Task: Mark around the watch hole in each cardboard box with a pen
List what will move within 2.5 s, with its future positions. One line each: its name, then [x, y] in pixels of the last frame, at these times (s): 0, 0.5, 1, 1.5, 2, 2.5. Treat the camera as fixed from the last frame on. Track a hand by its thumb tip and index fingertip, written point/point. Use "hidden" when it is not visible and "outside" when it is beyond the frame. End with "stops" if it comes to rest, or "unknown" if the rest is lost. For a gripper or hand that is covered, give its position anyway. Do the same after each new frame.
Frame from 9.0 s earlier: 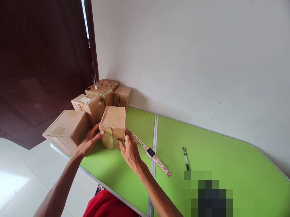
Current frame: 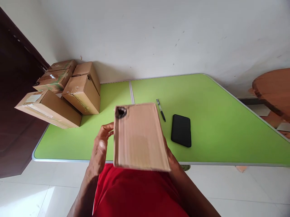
wide cardboard box with corner hole: [140, 137] [144, 170] [144, 175] [156, 165] [159, 156] [161, 165]
pen with black grip: [161, 110] [161, 110] [161, 110] [161, 110] [163, 108] [192, 140]
left hand: [98, 139]/[116, 128] [130, 151]/[133, 125] [139, 154]/[142, 131] [131, 148]/[141, 142] [142, 145]/[143, 116] [147, 158]/[148, 116]

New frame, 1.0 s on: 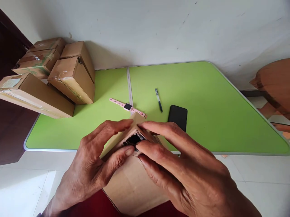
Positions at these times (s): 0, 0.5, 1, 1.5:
wide cardboard box with corner hole: [135, 172] [149, 159] [153, 151] [154, 161]
pen with black grip: [159, 100] [159, 100] [161, 98] [201, 139]
left hand: [132, 149]/[136, 124] [124, 141]/[135, 134] [136, 138]/[138, 106] [140, 152]/[143, 106]
right hand: [147, 156]/[138, 158] [184, 90]/[180, 92] [158, 102]/[161, 104] [171, 139]/[162, 135]

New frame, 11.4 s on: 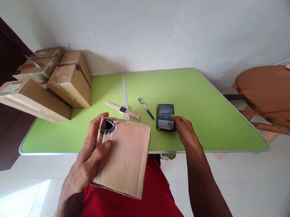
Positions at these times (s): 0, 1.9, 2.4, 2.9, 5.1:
wide cardboard box with corner hole: [122, 157] [198, 68] [189, 55] [184, 58] [184, 58]
narrow cardboard box with white label: [34, 101] [34, 101] [34, 101] [34, 101] [142, 152]
left hand: [109, 136]/[108, 116] [179, 73]/[177, 79] [175, 56]/[169, 67] [111, 92]/[115, 92] [121, 127]/[110, 98]
right hand: [169, 114]/[168, 118] [202, 77]/[192, 81] [175, 73]/[179, 73] [144, 76]/[146, 80] unknown

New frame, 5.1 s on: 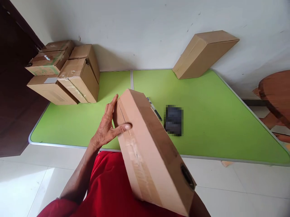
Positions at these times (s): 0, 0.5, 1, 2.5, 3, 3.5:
narrow cardboard box with white label: [152, 154] [92, 169] [118, 116] [135, 130] [145, 129] [151, 127]

